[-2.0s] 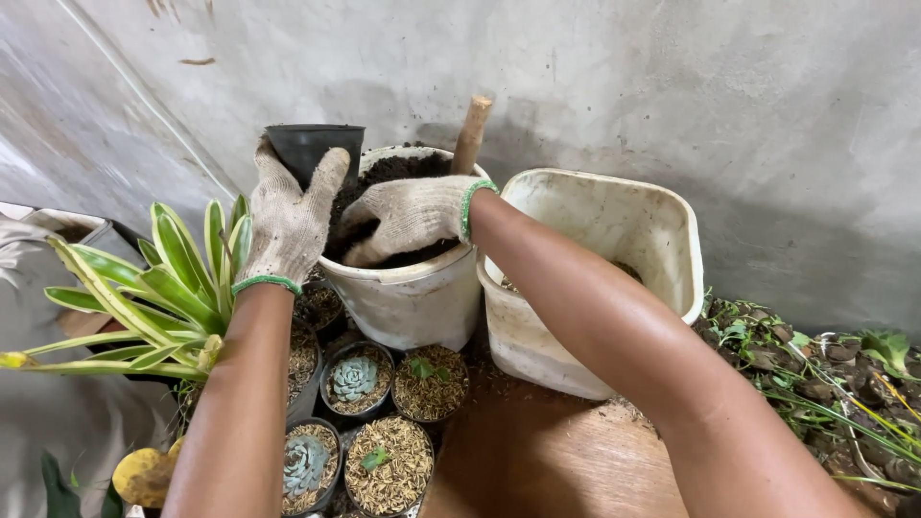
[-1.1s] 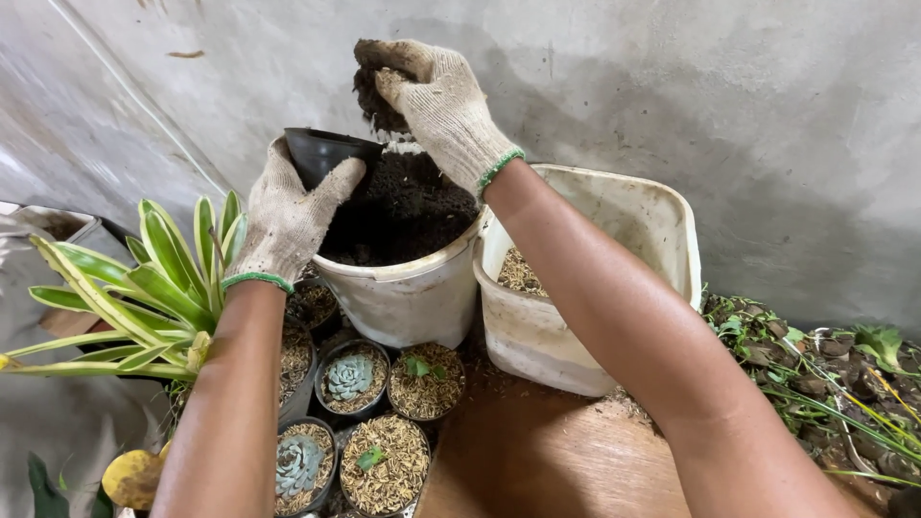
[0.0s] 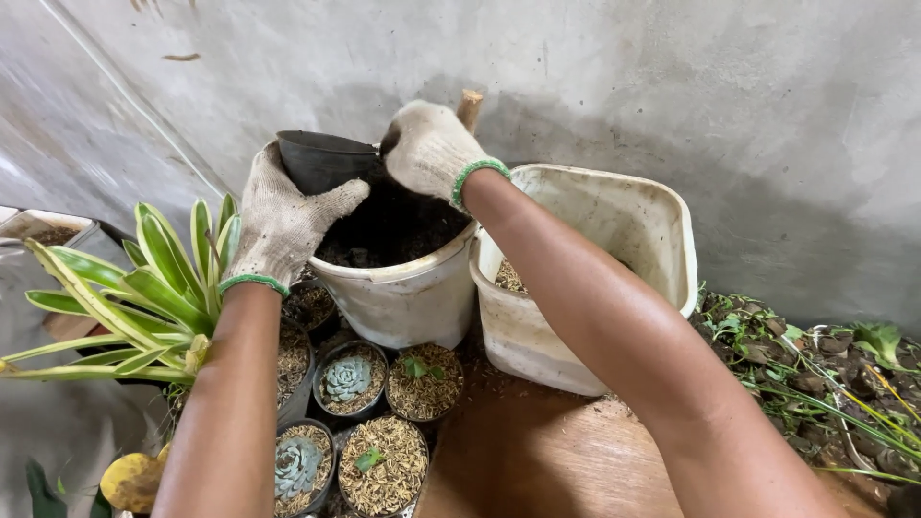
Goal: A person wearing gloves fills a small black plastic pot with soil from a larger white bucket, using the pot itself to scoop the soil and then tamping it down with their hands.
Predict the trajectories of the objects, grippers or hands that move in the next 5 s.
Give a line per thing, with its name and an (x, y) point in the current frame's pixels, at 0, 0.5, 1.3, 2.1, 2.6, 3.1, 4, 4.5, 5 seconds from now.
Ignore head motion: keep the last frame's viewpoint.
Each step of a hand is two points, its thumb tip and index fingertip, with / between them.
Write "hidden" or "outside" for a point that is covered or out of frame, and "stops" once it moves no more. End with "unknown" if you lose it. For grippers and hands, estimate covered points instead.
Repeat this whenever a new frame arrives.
small black plastic pot: (327, 160) (327, 157) (328, 148) (338, 140) (353, 151) (348, 151) (321, 148) (346, 162) (335, 160)
left hand: (373, 188)/(315, 158) (359, 166)/(318, 152) (378, 131)/(329, 138) (412, 159)/(350, 144) (396, 186)/(341, 145) (384, 167)/(348, 139) (340, 123)/(275, 119) (389, 179)/(321, 129) (353, 130)/(309, 129)
right hand: (395, 162)/(391, 165) (357, 89)/(352, 70) (379, 169)/(383, 170) (391, 147)/(384, 142) (402, 79)/(386, 80) (395, 90)/(378, 66) (373, 238)/(387, 222) (395, 120)/(379, 85) (392, 186)/(391, 194)

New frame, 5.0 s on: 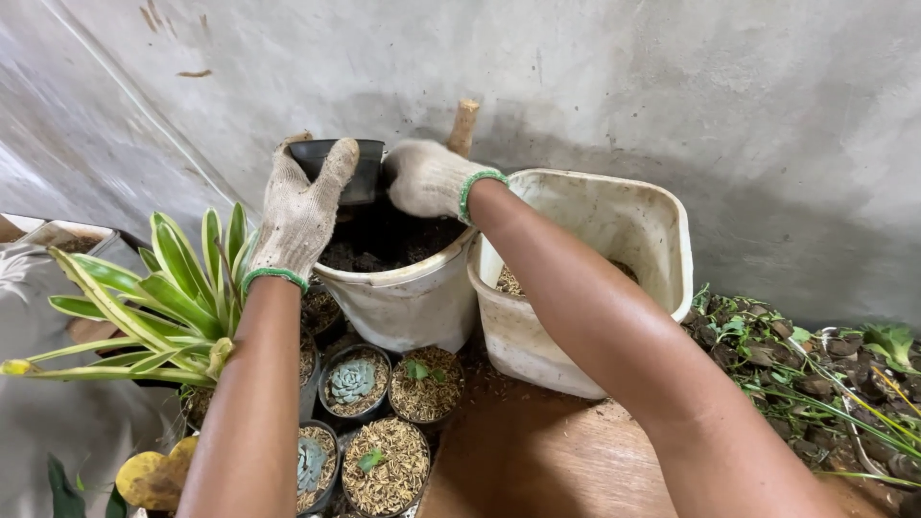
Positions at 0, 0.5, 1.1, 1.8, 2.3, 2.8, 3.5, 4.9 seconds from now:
small black plastic pot: (338, 168) (332, 158) (345, 164) (335, 164) (338, 164) (340, 162) (313, 154) (314, 153)
left hand: (354, 139)/(314, 139) (395, 160)/(342, 141) (368, 153)/(334, 161) (353, 143)/(322, 156) (370, 155)/(334, 154) (379, 165)/(339, 152) (356, 150)/(297, 147) (366, 150)/(313, 143)
right hand: (394, 192)/(394, 200) (381, 254)/(399, 240) (400, 85)/(389, 98) (392, 126)/(407, 142) (382, 130)/(418, 117) (395, 137)/(390, 140) (389, 196)/(381, 191) (368, 189)/(385, 188)

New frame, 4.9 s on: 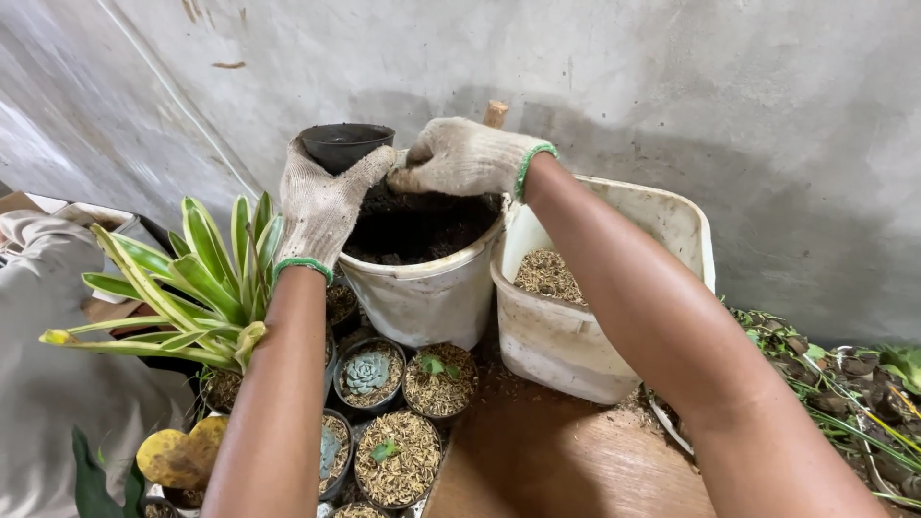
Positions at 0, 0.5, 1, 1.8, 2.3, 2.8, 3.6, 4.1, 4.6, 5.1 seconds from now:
small black plastic pot: (345, 148) (347, 149) (344, 148) (344, 150) (337, 150) (347, 148) (386, 163) (352, 155) stops
left hand: (397, 147)/(344, 138) (385, 145)/(337, 140) (403, 146)/(350, 141) (389, 149)/(339, 145) (367, 125)/(330, 145) (397, 148)/(349, 140) (424, 189)/(377, 159) (401, 132)/(346, 131) (361, 109)/(316, 131) (366, 123)/(317, 123)
right hand: (394, 185)/(410, 186) (413, 233)/(449, 241) (396, 193)/(416, 199) (360, 253)/(379, 229) (392, 183)/(399, 179) (394, 254)/(392, 233) (422, 84)/(412, 68) (414, 177)/(400, 170) (389, 261)/(383, 241) (382, 246)/(377, 236)

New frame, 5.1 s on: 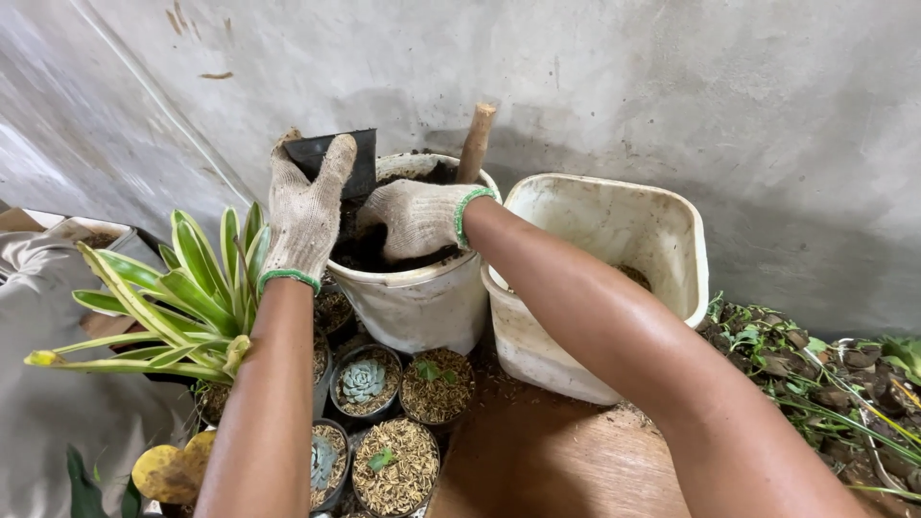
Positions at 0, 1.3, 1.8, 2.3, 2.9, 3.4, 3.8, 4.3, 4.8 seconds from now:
small black plastic pot: (332, 161) (338, 166) (343, 161) (359, 174) (338, 161) (342, 161) (336, 160) (337, 163) (347, 160)
left hand: (350, 129)/(302, 131) (378, 146)/(331, 147) (386, 165)/(322, 134) (381, 156)/(341, 149) (357, 136)/(312, 137) (359, 133)/(314, 136) (355, 132)/(311, 137) (378, 149)/(313, 140) (392, 174)/(322, 138)
right hand: (370, 253)/(366, 243) (367, 264)/(370, 247) (403, 128)/(398, 130) (409, 101)/(389, 84) (377, 176)/(405, 185) (364, 219)/(406, 246) (371, 193)/(388, 194) (366, 268)/(366, 246) (404, 115)/(400, 112)

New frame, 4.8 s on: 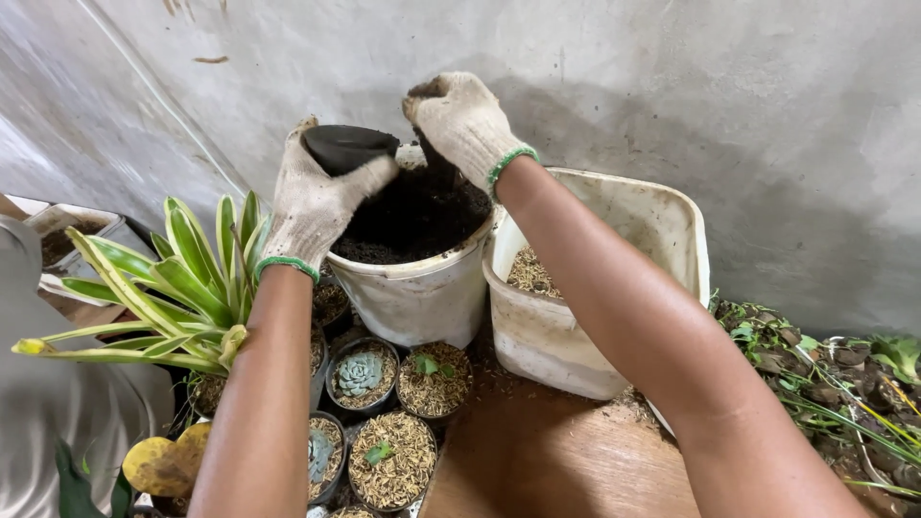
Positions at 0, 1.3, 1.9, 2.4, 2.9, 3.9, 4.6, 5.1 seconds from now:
left hand: (395, 166)/(322, 128) (354, 124)/(312, 130) (402, 183)/(345, 141) (410, 192)/(369, 147) (405, 150)/(353, 135) (395, 157)/(328, 138) (387, 160)/(321, 135) (390, 157)/(324, 130)
right hand: (407, 106)/(403, 103) (378, 261)/(387, 248) (422, 93)/(406, 75) (369, 118)/(399, 118) (431, 172)/(436, 180) (433, 198)/(447, 199) (393, 213)/(405, 214) (370, 253)/(386, 237)

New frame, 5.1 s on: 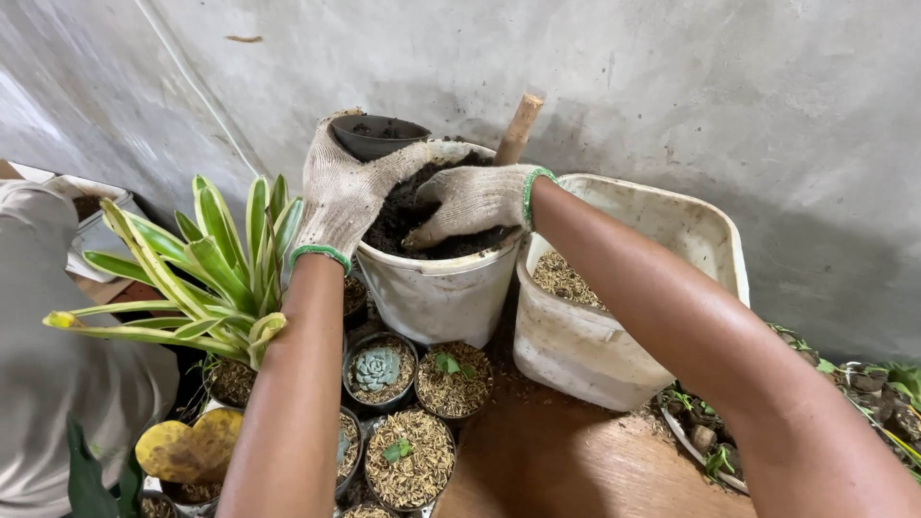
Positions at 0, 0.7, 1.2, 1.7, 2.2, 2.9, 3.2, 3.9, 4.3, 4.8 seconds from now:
small black plastic pot: (378, 138) (377, 138) (377, 139) (378, 138) (377, 138) (377, 136) (376, 138) (380, 146) (406, 148) (388, 144)
left hand: (433, 150)/(364, 118) (425, 150)/(363, 120) (424, 148)/(362, 119) (427, 146)/(363, 120) (428, 149)/(363, 122) (430, 144)/(363, 117) (428, 142)/(361, 116) (426, 132)/(372, 121) (448, 182)/(401, 152) (416, 123)/(357, 110)
right hand: (406, 246)/(418, 231) (439, 222)/(437, 194) (451, 234)/(437, 202) (440, 228)/(434, 198) (420, 260)/(418, 222) (437, 239)/(427, 215) (442, 196)/(436, 174) (436, 236)/(436, 216) (462, 133)/(457, 129) (427, 173)/(421, 168)

